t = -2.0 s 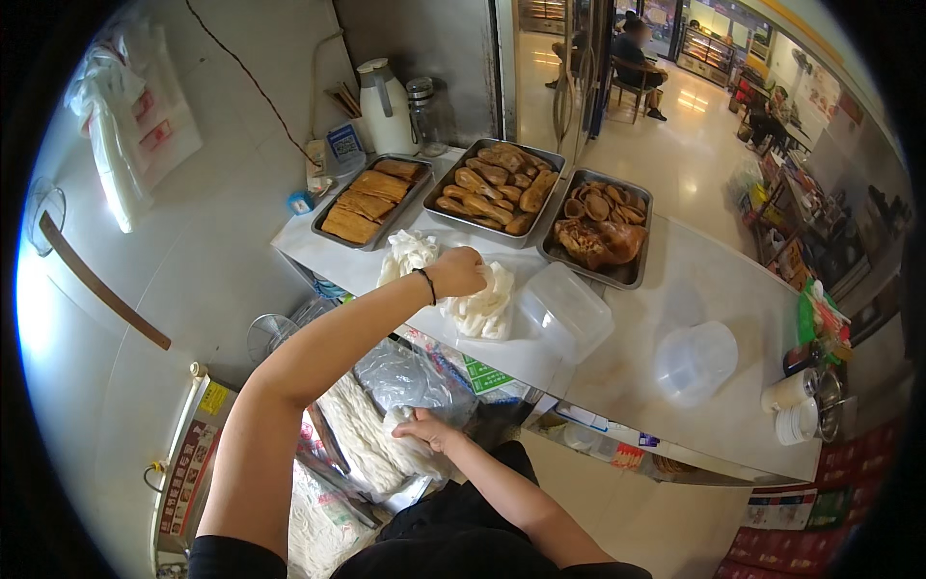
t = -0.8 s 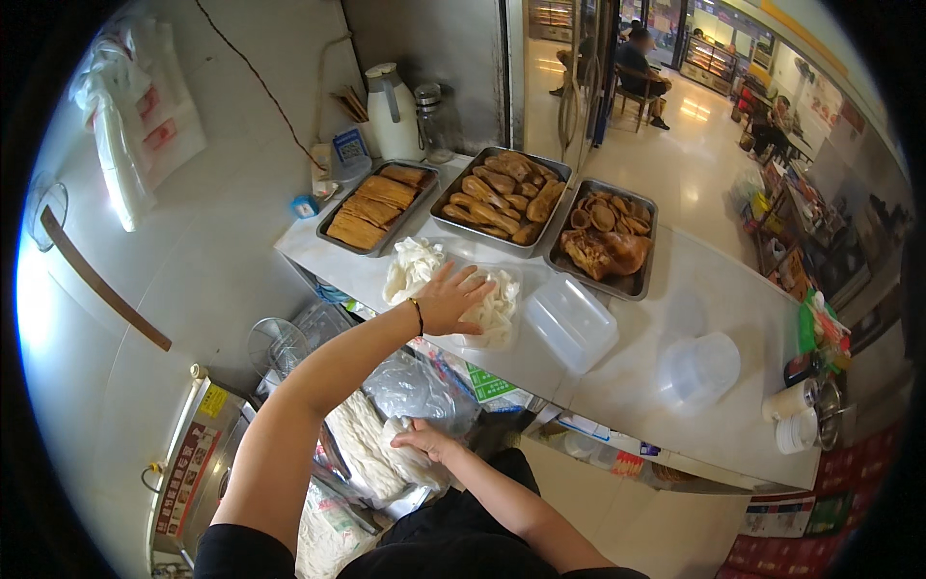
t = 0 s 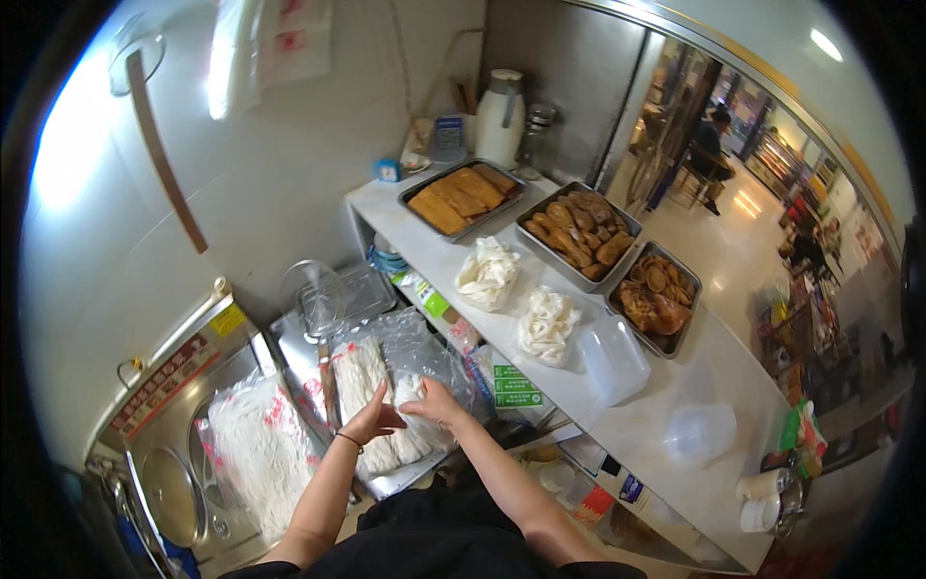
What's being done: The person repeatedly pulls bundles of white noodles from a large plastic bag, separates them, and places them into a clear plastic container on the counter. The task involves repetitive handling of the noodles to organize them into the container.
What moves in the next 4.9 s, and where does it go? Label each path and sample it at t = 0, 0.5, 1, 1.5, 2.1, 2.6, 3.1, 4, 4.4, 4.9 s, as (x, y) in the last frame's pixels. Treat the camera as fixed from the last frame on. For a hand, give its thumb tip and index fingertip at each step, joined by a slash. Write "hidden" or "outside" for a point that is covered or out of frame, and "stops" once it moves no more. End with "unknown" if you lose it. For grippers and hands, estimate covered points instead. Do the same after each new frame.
large bundle of white noodles: (415, 405) (395, 399) (376, 403) (346, 403) (340, 413) (352, 415) (362, 416) (367, 416) stops
long white noodle strands: hidden hidden (419, 385) (439, 377) (434, 391) (442, 391) (436, 315) (512, 208) (516, 216) (513, 177)
left hand: (381, 382)/(404, 413) (373, 381)/(386, 378) (364, 388)/(375, 386) (319, 395)/(327, 383) (319, 404)/(329, 397) (336, 406)/(343, 402) (354, 405)/(364, 399) stops
right hand: (402, 407)/(403, 388) (409, 378)/(404, 377) (430, 370)/(432, 370) (473, 350)/(471, 356) (443, 387)/(447, 375) (440, 404)/(446, 395) (449, 304)/(449, 299) (522, 193)/(522, 184) (525, 195)/(526, 192) (533, 129)/(527, 134)

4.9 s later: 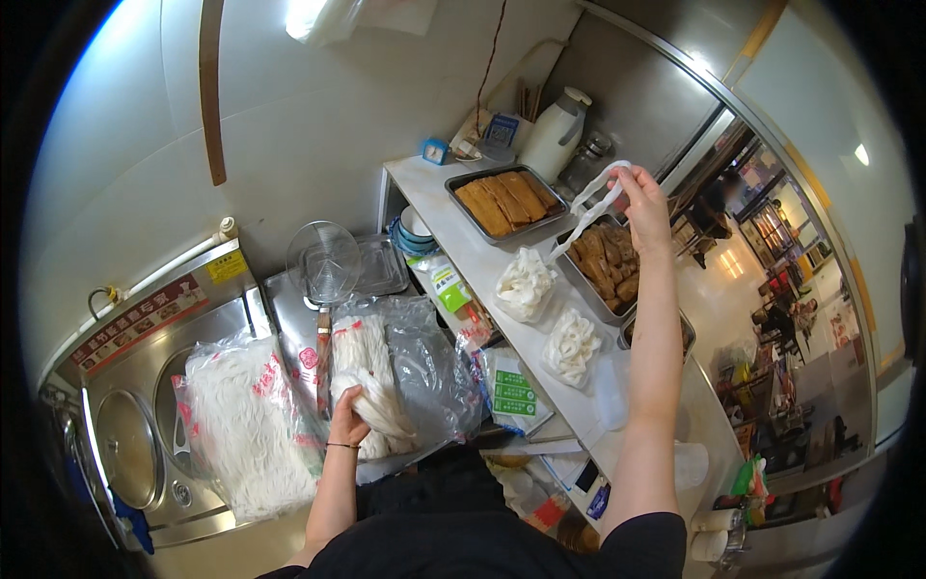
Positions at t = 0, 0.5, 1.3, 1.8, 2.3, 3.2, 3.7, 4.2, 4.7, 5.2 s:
large bundle of white noodles: (372, 405) (377, 404) (387, 409) (389, 407) (404, 396) (444, 389) (412, 402) (404, 404) (399, 405) (395, 407)
long white noodle strands: (590, 207) (608, 189) (630, 178) (563, 239) (563, 236) hidden hidden hidden hidden hidden
left hand: (357, 388)/(371, 380) (362, 390)/(377, 378) (377, 394)/(392, 381) (380, 395)/(394, 383) (395, 385)/(415, 368) (441, 373)/(458, 361) (405, 390)/(421, 376) (394, 390)/(409, 380) unknown
right hand: (623, 170)/(615, 172) (642, 142)/(635, 144) (673, 98)/(666, 103) (574, 212)/(576, 211) (571, 225)/(568, 220) (506, 322)/(497, 308) (539, 262)/(535, 257) (539, 272)/(541, 244) (529, 305)/(539, 278) (528, 257)/(534, 252)

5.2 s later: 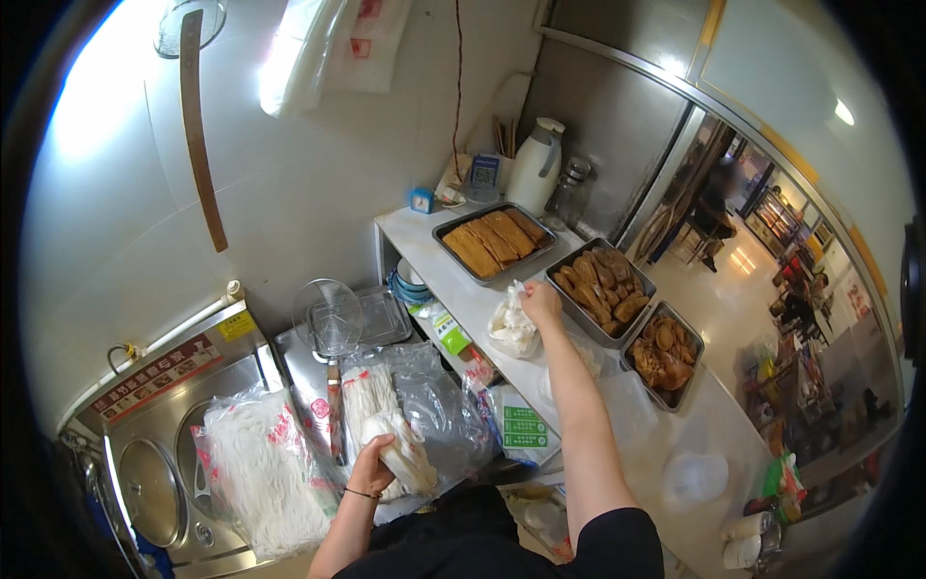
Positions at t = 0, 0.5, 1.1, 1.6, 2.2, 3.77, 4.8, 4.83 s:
large bundle of white noodles: (401, 449) (403, 449) (407, 456) (406, 462) (417, 464) (413, 470) stops
clear container filled with noodles: (567, 376) (567, 376) (567, 376) (567, 376) (564, 362) (552, 336) stops
stack of clear rectangular containers: (625, 410) (625, 410) (625, 410) (625, 410) (625, 410) (646, 433) (647, 443) (647, 443)
right hand: (523, 292)/(528, 287) (537, 296)/(535, 296) (500, 299)/(521, 283) (510, 307)/(526, 290) (547, 356)/(568, 340) (637, 446)/(671, 431) (620, 419)/(571, 423) (619, 421)/(571, 425)

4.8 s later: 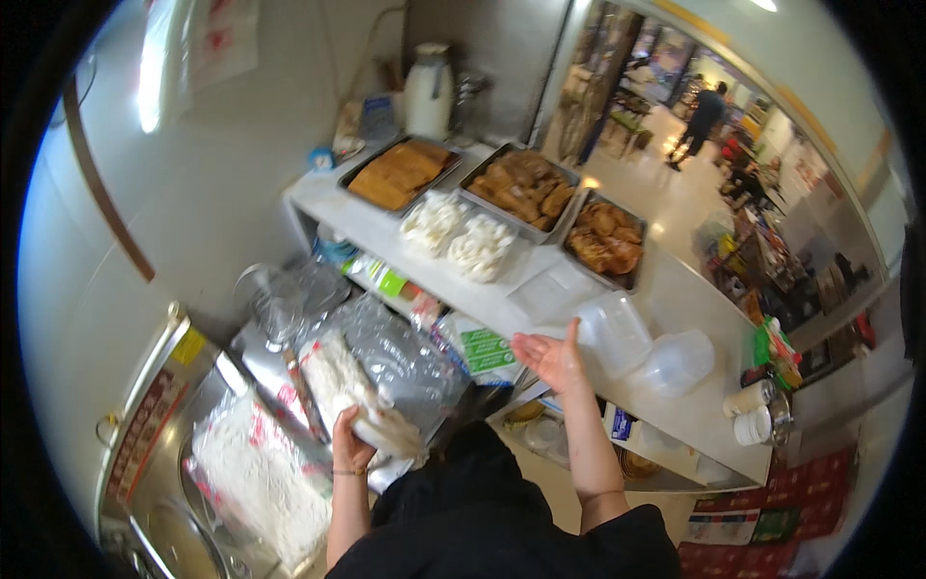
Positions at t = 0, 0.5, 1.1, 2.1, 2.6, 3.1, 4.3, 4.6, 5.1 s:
large bundle of white noodles: (380, 424) (378, 415) (372, 415) (348, 424) (364, 419) (371, 420) (372, 397) (380, 401) (353, 406)
handful of white noodles: hidden hidden hidden (389, 378) (378, 396) hidden hidden hidden (412, 376)
left hand: (353, 407)/(368, 393) (367, 412)/(382, 397) (367, 407)/(376, 402) (340, 412)/(350, 405) (360, 398)/(363, 403) (361, 401)/(364, 402) (345, 399)/(358, 395) (353, 392)/(370, 394) (331, 413)/(339, 408)
right hand: (577, 318)/(530, 334) (398, 403)/(397, 412) (383, 411)/(381, 406) (392, 382)/(392, 379) (377, 410)/(376, 398) (372, 410)/(366, 404) (392, 377)/(374, 381) (384, 381)/(377, 381) (414, 356)/(418, 355)

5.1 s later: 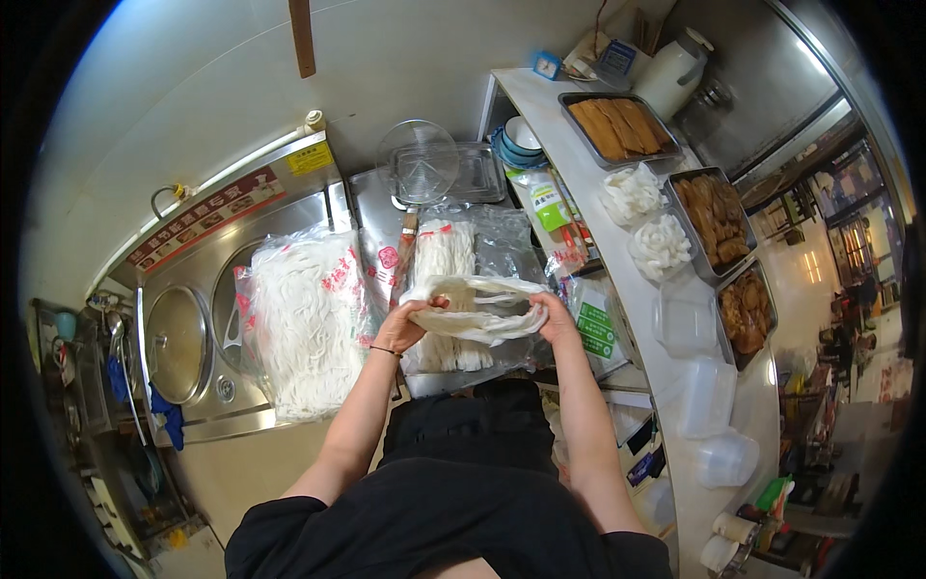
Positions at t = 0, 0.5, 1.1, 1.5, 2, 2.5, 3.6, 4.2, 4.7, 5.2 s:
large bundle of white noodles: (449, 307) (443, 321) (452, 319) (438, 315) (430, 314) (452, 323) (435, 317) (447, 324) (449, 329) (451, 340)
handful of white noodles: (518, 311) (519, 309) (492, 308) (518, 315) (540, 324) (492, 310) (539, 324) (478, 314) (482, 313) (474, 307)
left hand: (426, 302)/(436, 302) (441, 303)/(449, 305) (466, 302)/(464, 303) (431, 298)/(433, 295) (414, 293)/(416, 289) (464, 307)/(463, 303) (422, 297)/(424, 292) (458, 317)/(457, 302) (457, 319)/(457, 308) (461, 316)/(458, 312)
right hand: (533, 295)/(536, 297) (538, 294)/(527, 291) (489, 310)/(489, 302) (553, 303)/(549, 304) (576, 312)/(566, 309) (494, 307)/(488, 304) (562, 308)/(557, 311) (472, 318)/(472, 309) (480, 317)/(481, 307) (465, 314)/(465, 304)

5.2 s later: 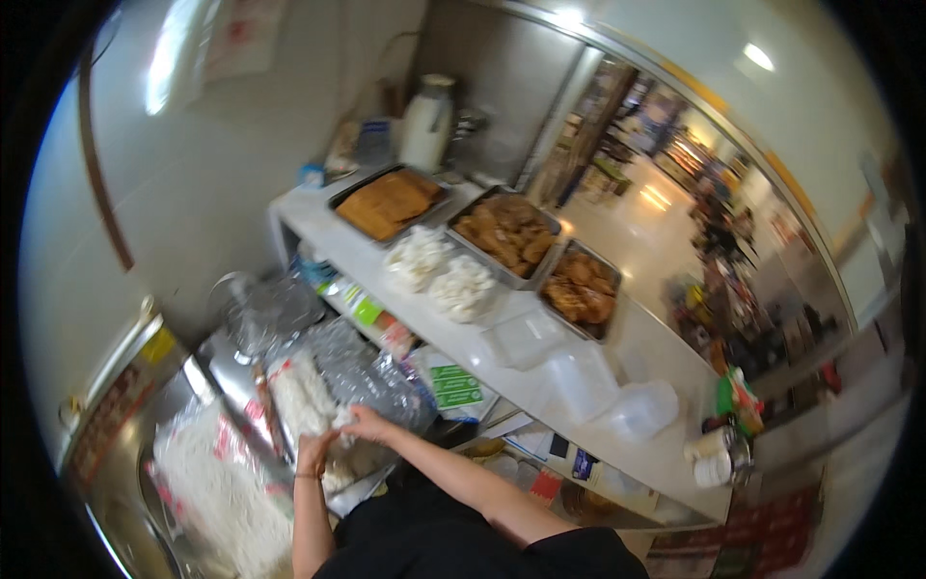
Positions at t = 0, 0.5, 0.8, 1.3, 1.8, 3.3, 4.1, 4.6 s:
large bundle of white noodles: (340, 456) (340, 454) (320, 447) (318, 442) (339, 456) (341, 456) (336, 460) (331, 459)
handful of white noodles: (344, 420) (351, 423) (376, 415) (383, 406) (346, 424) (349, 421) (346, 398) (338, 359)
left hand: (334, 433)/(331, 431) (340, 436)/(334, 427) (306, 436)/(303, 427) (302, 429)/(300, 423) (336, 441)/(331, 428) (335, 441)/(338, 435) (321, 436)/(326, 436) (316, 435)/(322, 436)
right hand: (339, 429)/(336, 421) (347, 426)/(346, 420) (380, 400)/(378, 399) (392, 394)/(390, 392) (340, 441)/(343, 428) (342, 441)/(349, 414) (355, 409)/(347, 396) (353, 364)/(343, 350)

